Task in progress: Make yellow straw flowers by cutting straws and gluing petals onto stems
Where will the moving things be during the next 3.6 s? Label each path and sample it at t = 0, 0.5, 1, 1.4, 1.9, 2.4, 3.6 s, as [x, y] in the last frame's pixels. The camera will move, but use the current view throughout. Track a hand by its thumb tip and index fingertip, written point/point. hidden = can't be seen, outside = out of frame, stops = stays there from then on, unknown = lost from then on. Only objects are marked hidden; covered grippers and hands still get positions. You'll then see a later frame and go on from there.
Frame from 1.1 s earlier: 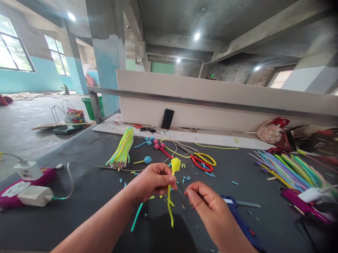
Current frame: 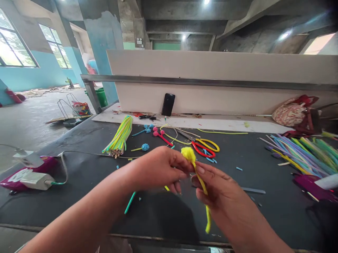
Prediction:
yellow flower with long stem: [201, 180] [197, 182] [197, 186] [195, 186] [190, 189] stops
small yellow petal piece: hidden hidden hidden [162, 164] [176, 167] stops
left hand: [184, 178]/[196, 179] [162, 166]/[162, 170] [158, 165]/[164, 165] [165, 160]/[161, 161] [176, 164]/[174, 165] [173, 162]/[173, 164] [172, 164]/[176, 165]
right hand: [197, 166]/[195, 164] [195, 169]/[190, 171] [189, 172]/[187, 174] [187, 172]/[188, 177] [184, 176]/[187, 184] stops

